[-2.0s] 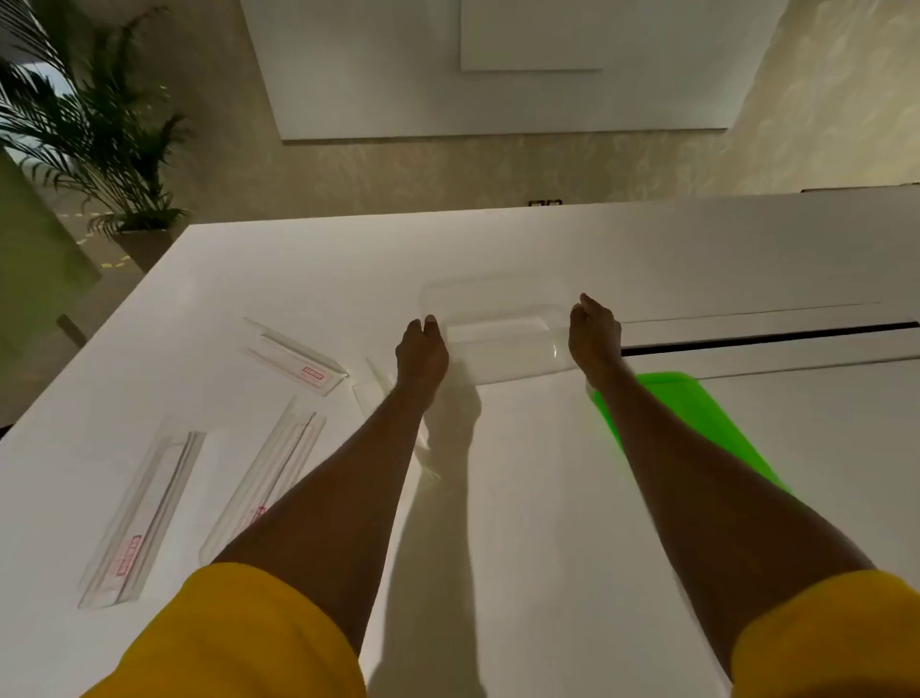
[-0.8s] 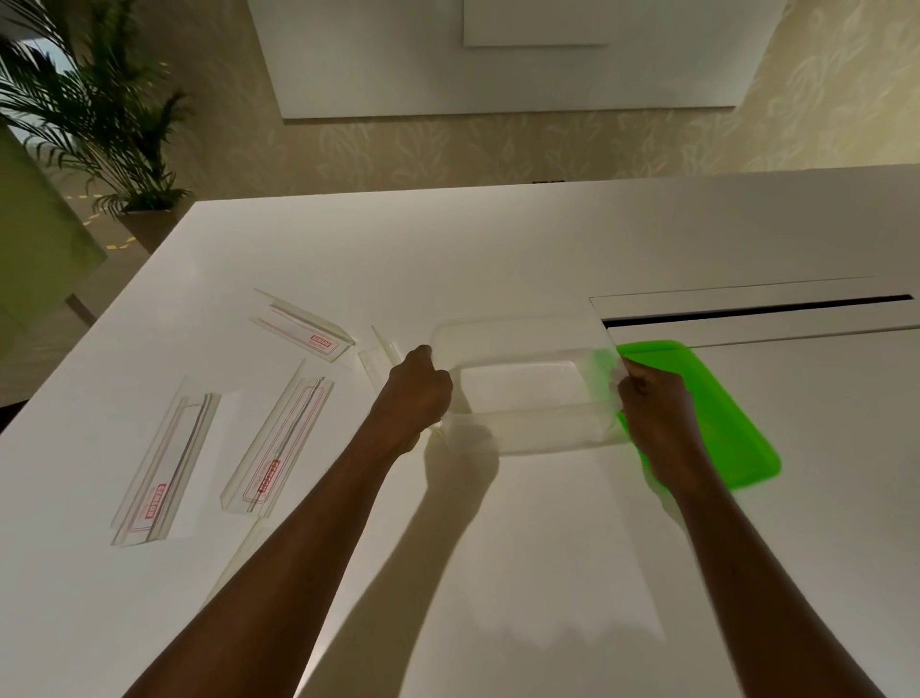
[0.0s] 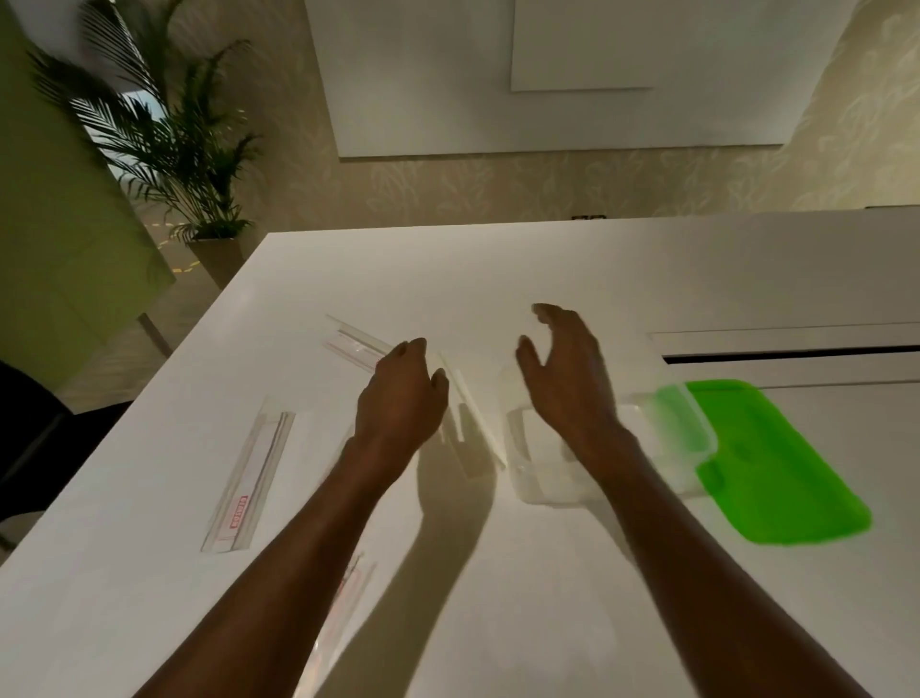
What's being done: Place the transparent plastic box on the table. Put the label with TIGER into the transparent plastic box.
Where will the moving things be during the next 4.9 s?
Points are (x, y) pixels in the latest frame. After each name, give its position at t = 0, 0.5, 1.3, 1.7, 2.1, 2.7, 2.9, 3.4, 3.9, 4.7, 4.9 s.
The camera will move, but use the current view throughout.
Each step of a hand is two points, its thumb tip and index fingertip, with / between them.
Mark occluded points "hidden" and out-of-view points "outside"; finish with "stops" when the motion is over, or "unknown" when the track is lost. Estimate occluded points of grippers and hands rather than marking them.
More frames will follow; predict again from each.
clear label holder marked TIGER: (356, 343) (361, 349) (345, 292) (346, 323) (406, 327) (540, 354) (573, 376) (595, 394) (590, 425) stops
left hand: (438, 367)/(419, 337) (344, 379)/(339, 362) (310, 307)/(326, 319) (336, 307)/(354, 301) (410, 361)/(417, 320) (507, 396)/(519, 366) (543, 404)/(549, 359) (571, 409)/(565, 375) (564, 436)/(556, 402) (556, 412)/(559, 398) (561, 390)/(559, 367)
right hand: (527, 338)/(538, 307) (388, 341)/(392, 335) (372, 317)/(366, 314) (370, 355)/(368, 349) (432, 278)/(444, 264) (631, 304)/(629, 276) (636, 359)/(629, 294) (625, 416)/(611, 382) (632, 419)/(607, 395) (619, 417)/(598, 388) (590, 390)/(577, 366)

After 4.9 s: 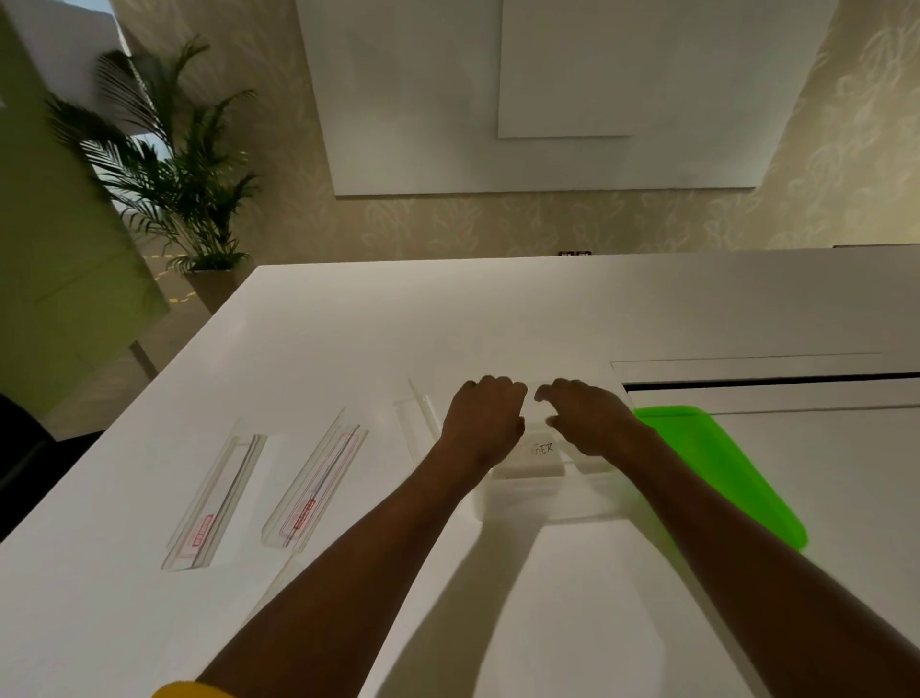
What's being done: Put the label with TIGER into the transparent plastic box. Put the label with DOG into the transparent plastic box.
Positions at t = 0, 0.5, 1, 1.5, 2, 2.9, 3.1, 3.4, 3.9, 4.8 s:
clear label holder marked DOG: (216, 498) (216, 498) (218, 476) (250, 434) (287, 449) (411, 459) (460, 430) (527, 432) (548, 467) (545, 471)
left hand: (513, 411)/(513, 390) (316, 426)/(306, 393) (204, 481)/(207, 489) (238, 418)/(259, 415) (275, 421)/(317, 439) (374, 470)/(391, 438) (424, 445)/(433, 413) (503, 439)/(493, 407) (527, 473)/(513, 443) (509, 470)/(504, 454)
right hand: (543, 411)/(532, 389) (364, 392)/(365, 388) (292, 456)/(297, 450) (286, 398)/(304, 372) (312, 372)/(318, 356) (455, 443)/(461, 365) (497, 440)/(486, 390) (555, 449)/(551, 413) (585, 473)/(578, 458) (587, 464)/(568, 452)

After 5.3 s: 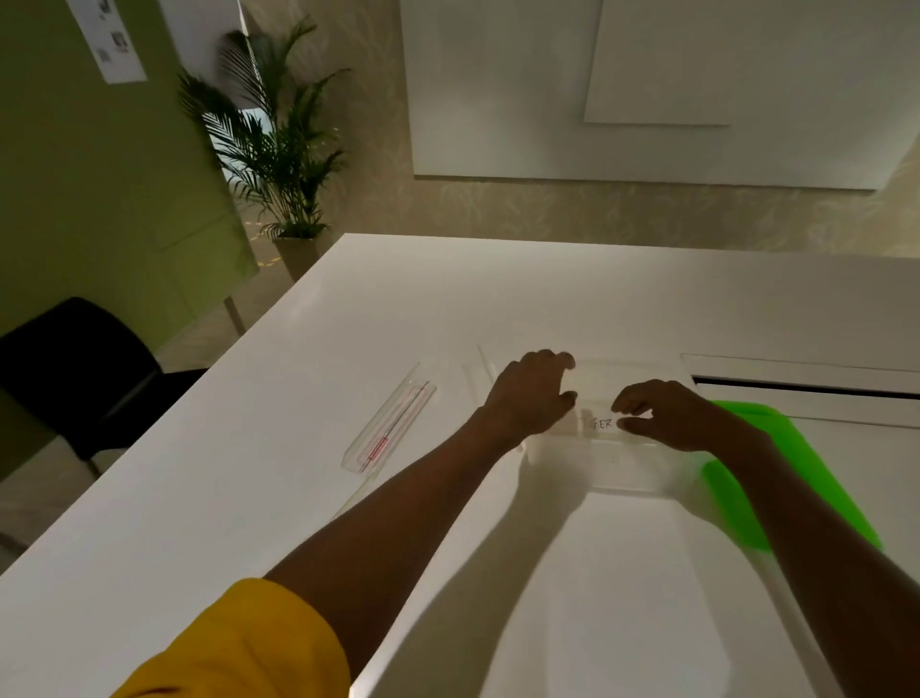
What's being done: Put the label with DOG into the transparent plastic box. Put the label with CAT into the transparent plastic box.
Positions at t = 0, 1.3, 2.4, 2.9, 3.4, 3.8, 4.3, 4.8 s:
clear label holder marked CAT: (390, 422) (373, 411) (323, 329) (335, 348) (452, 386) (574, 367) (635, 368) (624, 383)
left hand: (571, 392)/(567, 363) (367, 404)/(361, 422) (341, 336)/(369, 338) (348, 347)/(367, 332) (434, 414)/(448, 372) (542, 406)/(545, 365) (584, 395)/(580, 372) (584, 400)/(574, 373)
right hand: (622, 426)/(619, 415) (429, 443)/(429, 424) (365, 378)/(389, 365) (450, 361)/(473, 345) (563, 355)/(564, 357) (637, 359)/(645, 345) (641, 405)/(638, 383) (633, 416)/(629, 394)

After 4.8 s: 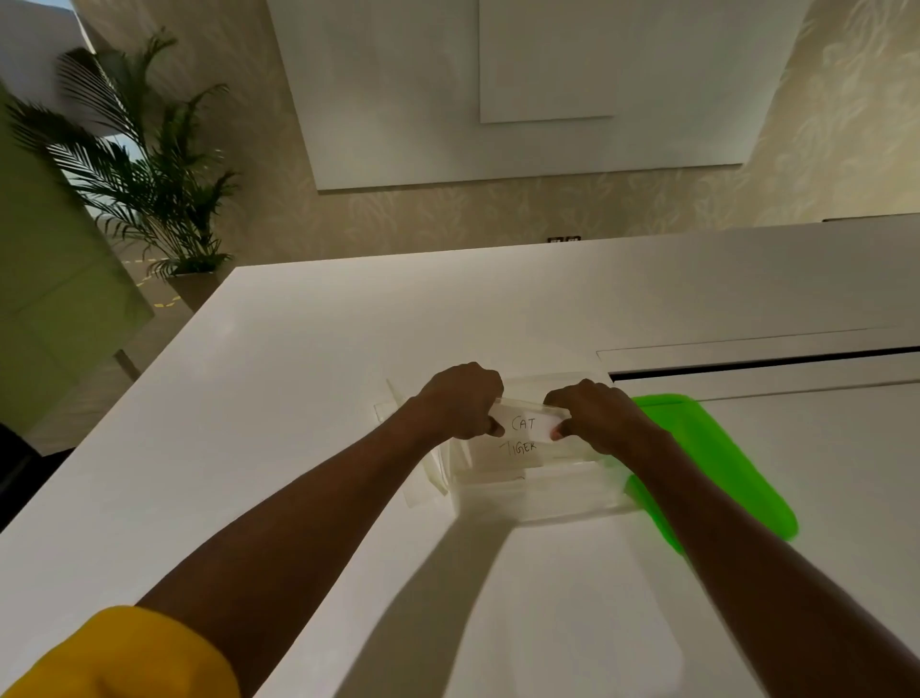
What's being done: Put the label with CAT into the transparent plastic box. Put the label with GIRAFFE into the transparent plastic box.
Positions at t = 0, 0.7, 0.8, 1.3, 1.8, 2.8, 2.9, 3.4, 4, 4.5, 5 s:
clear label holder marked CAT: (525, 423) (523, 441) (523, 441) (518, 446) (516, 454) stops
clear label holder marked GIRAFFE: (411, 443) (411, 443) (411, 443) (411, 443) (420, 452) (396, 453) (395, 457) (308, 380) (354, 378) (381, 414) (381, 450)
left hand: (500, 429)/(488, 399) (494, 454)/(479, 427) (493, 453)/(480, 426) (496, 441)/(486, 411) (420, 388)/(427, 364) (349, 417)/(362, 402) (344, 412)/(356, 399) (320, 393)/(321, 381) (336, 394)/(344, 384) (338, 415)/(356, 395) (361, 470)/(383, 450)
right hand: (554, 434)/(547, 410) (554, 439)/(548, 409) (550, 438)/(547, 408) (545, 442)/(540, 408) (537, 407)/(537, 385) (422, 417)/(423, 389) (416, 408)/(419, 382) (378, 377)/(417, 356) (325, 396)/(395, 325) (400, 390)/(428, 363) (446, 388)/(462, 356)

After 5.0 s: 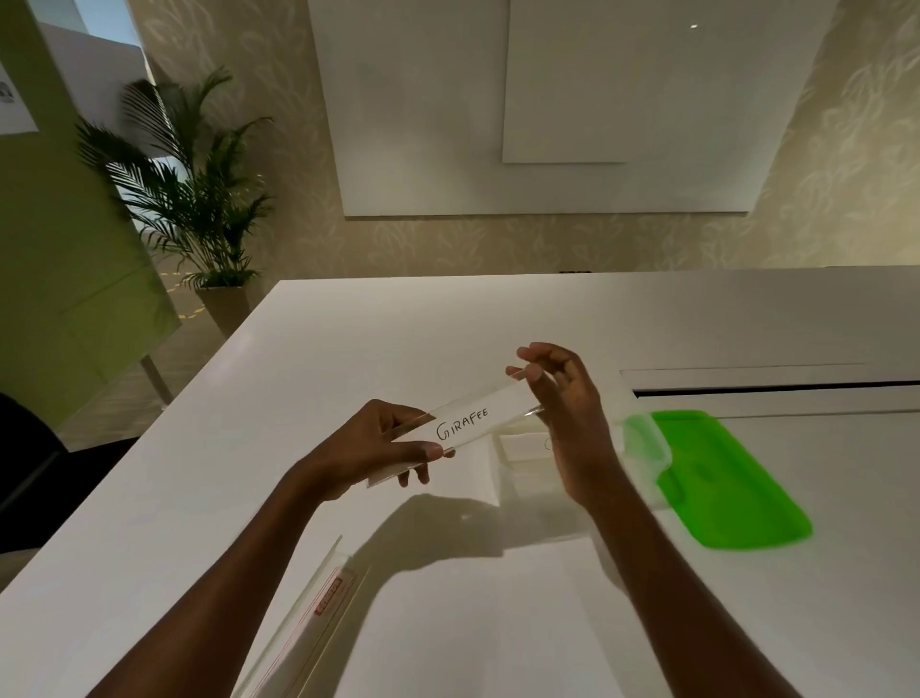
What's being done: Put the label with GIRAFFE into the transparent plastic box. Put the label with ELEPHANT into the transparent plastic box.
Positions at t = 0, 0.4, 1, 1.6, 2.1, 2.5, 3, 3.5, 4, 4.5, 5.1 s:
clear label holder marked GIRAFFE: (463, 425) (537, 403) (582, 419) (580, 453) (578, 466) (568, 475) (574, 480) stops
clear label holder marked ELEPHANT: (302, 626) (302, 626) (302, 626) (302, 626) (302, 626) (302, 626) (302, 626) (259, 669) outside outside (167, 639)
left hand: (441, 443)/(452, 431) (519, 425)/(508, 392) (552, 435)/(538, 407) (554, 466)/(543, 428) (547, 477)/(534, 456) (541, 473)/(529, 452) (523, 453)/(526, 416) (359, 561)/(342, 498) (256, 693)/(250, 640) (180, 675)/(198, 622) (243, 668)/(256, 610)
right hand: (523, 372)/(528, 352) (550, 418)/(542, 380) (590, 435)/(583, 401) (596, 469)/(583, 445) (595, 480)/(583, 453) (578, 469)/(575, 454) (559, 436)/(560, 423) (429, 498)/(428, 472) (296, 654)/(271, 616) (274, 624)/(254, 617) (301, 587)/(279, 568)

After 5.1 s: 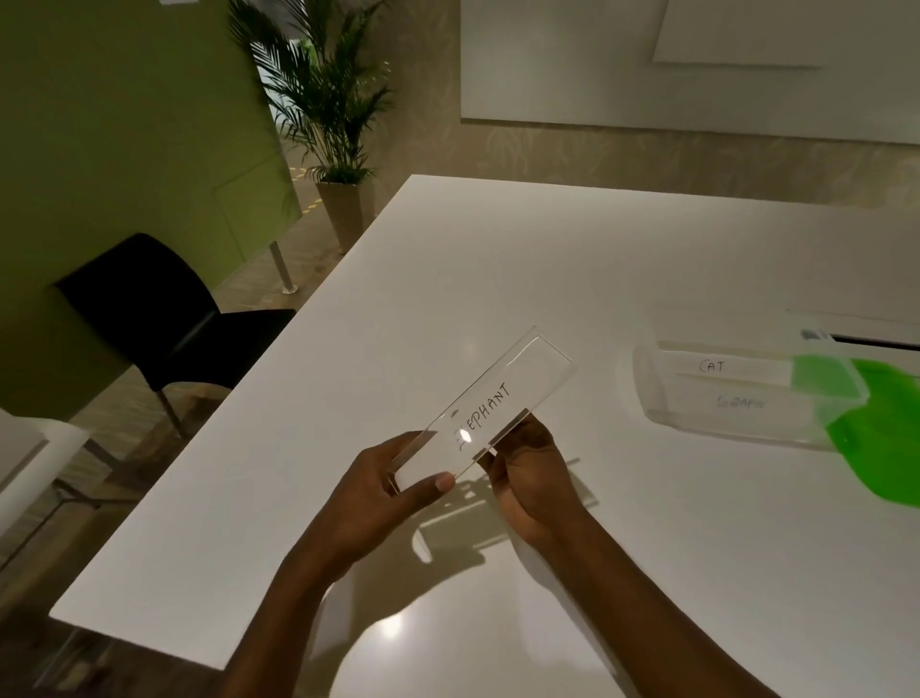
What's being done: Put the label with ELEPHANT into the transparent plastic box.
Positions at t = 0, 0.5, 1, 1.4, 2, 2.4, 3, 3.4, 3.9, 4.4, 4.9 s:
transparent plastic box: (743, 379) (743, 379) (743, 379) (743, 379) (743, 379) (743, 379) (743, 379) (741, 372) (713, 384) (646, 402) (664, 411)
clear label holder marked ELEPHANT: (484, 412) (517, 416) (727, 386) (841, 317) (825, 316) (822, 324) (872, 311) (898, 304) stops
left hand: (454, 476)/(452, 439) (481, 478)/(473, 433) (622, 427)/(609, 366) (702, 359)/(691, 313) (709, 357)/(698, 334) (690, 369)/(681, 340) (708, 352)/(689, 324) (710, 325)/(683, 291) (676, 338)/(656, 302) (613, 355)/(597, 315) (671, 338)/(633, 305)
right hand: (479, 433)/(474, 410) (601, 348)/(578, 321) (701, 422)/(682, 349) (775, 360)/(762, 309) (750, 376)/(742, 344) (742, 381)/(739, 348) (746, 357)/(750, 327) (761, 331)/(773, 301) (730, 347)/(748, 311) (667, 367)/(693, 325) (719, 346)/(732, 312)

